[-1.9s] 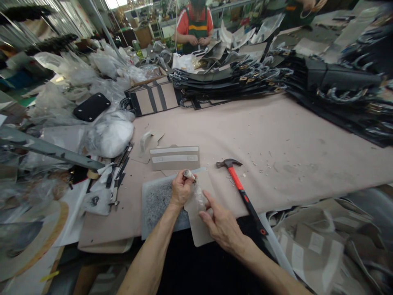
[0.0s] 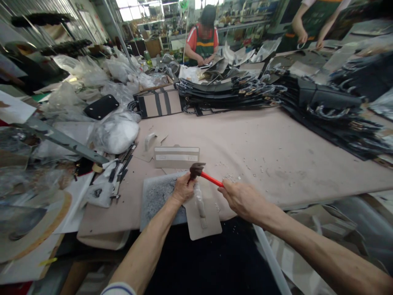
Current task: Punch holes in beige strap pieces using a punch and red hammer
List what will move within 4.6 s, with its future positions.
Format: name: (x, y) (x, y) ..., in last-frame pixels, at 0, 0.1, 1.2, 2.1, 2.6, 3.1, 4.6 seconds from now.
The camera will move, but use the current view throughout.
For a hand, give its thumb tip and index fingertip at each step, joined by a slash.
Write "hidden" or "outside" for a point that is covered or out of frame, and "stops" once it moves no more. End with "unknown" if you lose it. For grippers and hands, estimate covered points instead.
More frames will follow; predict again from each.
metal hole punch: (192, 178) (192, 177) (189, 174) (171, 176) (172, 177) (170, 177) (186, 171)
red claw hammer: (218, 184) (220, 181) (232, 187) stops
beige strap piece with handle: (201, 207) (201, 207) (200, 209) (216, 197) (225, 190) (200, 193) (199, 204)
left hand: (193, 181)/(195, 182) (194, 181)/(196, 180) (194, 177)/(193, 174) (177, 175)/(174, 174) (179, 179)/(176, 176) (177, 179)/(174, 176) (191, 173)/(189, 169)
right hand: (219, 191)/(224, 194) (221, 186)/(225, 191) (199, 204)/(192, 204) unknown

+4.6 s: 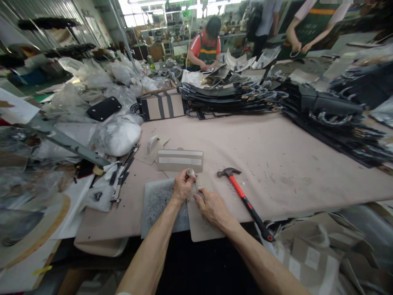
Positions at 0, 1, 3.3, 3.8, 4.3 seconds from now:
beige strap piece with handle: (204, 208) (206, 208) hidden outside outside
left hand: (195, 176)/(193, 172) (199, 179)/(201, 175) (189, 175)/(187, 174) (195, 180)/(191, 171) (187, 182)/(186, 177)
right hand: (196, 195)/(198, 192) (231, 190)/(233, 185) unknown

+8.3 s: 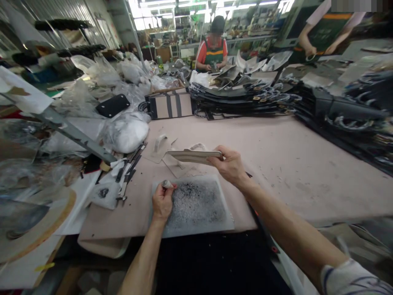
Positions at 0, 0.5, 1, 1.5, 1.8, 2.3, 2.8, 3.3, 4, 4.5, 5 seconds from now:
metal hole punch: (166, 185) (178, 180) (201, 175) (203, 176) (204, 177) (206, 180) (208, 179) (208, 180) (194, 173) (191, 168) (204, 174)
red claw hammer: (253, 205) (253, 205) (253, 205) (248, 194) (251, 196) (245, 183) (252, 171) (246, 186) (248, 193) stops
beige strap piece with handle: (195, 156) (213, 208) (219, 217) (219, 217) (219, 217) (219, 217) (219, 217) (219, 217) (221, 221) (217, 212) (219, 214)
left hand: (172, 186)/(173, 185) (185, 181)/(184, 179) (207, 178)/(206, 177) (209, 179)/(207, 177) (209, 181)/(208, 179) (209, 183)/(211, 182) (210, 184)/(213, 183) (210, 184)/(212, 183) (203, 173)/(199, 173) (200, 169)/(197, 168) (212, 178)/(209, 176)
right hand: (209, 159)/(211, 161) (213, 238)/(209, 238) (237, 211)/(237, 205) (251, 207)/(252, 204) (247, 201)/(249, 205) (249, 190)/(255, 196) (252, 187)/(255, 193) (249, 192)/(251, 198) (228, 211)/(214, 208) (211, 198)/(216, 185) (225, 198)/(228, 188)

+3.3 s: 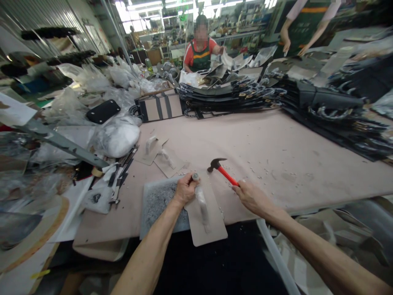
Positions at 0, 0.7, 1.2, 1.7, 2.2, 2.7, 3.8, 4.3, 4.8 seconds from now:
metal hole punch: (195, 177) (181, 171) (176, 167) (192, 172) (194, 173) (197, 174) (196, 176) (169, 191) (169, 192)
red claw hammer: (232, 180) (233, 187) (233, 187) (233, 187) (234, 189) (226, 182) (232, 189) stops
beige strap piece with handle: (205, 211) (207, 215) (204, 207) (206, 209) (206, 209) (206, 209) (206, 211) (202, 203) outside
left hand: (197, 180)/(200, 179) (189, 171)/(187, 171) (184, 167)/(182, 166) (198, 175)/(196, 173) (199, 177)/(199, 175) (200, 179)/(201, 180) (200, 179)/(201, 179) (173, 193)/(173, 190) (171, 199)/(170, 195)
right hand: (234, 185)/(237, 191) (213, 205)/(201, 204) (198, 194)/(203, 181) (211, 193)/(214, 183) (235, 201)/(237, 200) (233, 190)/(237, 194) (200, 202)/(199, 194) (203, 191)/(203, 181) outside/(37, 286)

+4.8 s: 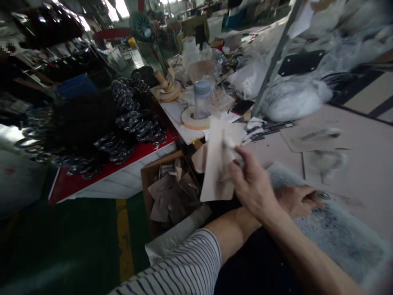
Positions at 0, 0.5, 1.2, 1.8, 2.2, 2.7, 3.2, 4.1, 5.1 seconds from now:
metal hole punch: (322, 197) (320, 193) (318, 188) (360, 192) (383, 215) (387, 220) outside (387, 229) outside
beige strap piece with handle: (330, 170) (330, 170) (353, 172) (336, 254) (341, 262) (341, 262) (341, 262) (341, 262) (339, 265)
left hand: (313, 203)/(318, 200) (315, 188)/(324, 194) (326, 195)/(323, 195) (378, 208)/(366, 198) outside/(388, 225) outside (390, 237)/outside (389, 238)/outside outside
right hand: (230, 166)/(232, 150) (313, 162)/(305, 156) (382, 161)/(374, 161) (366, 247)/(362, 244) outside outside outside outside (377, 252)/(373, 254)

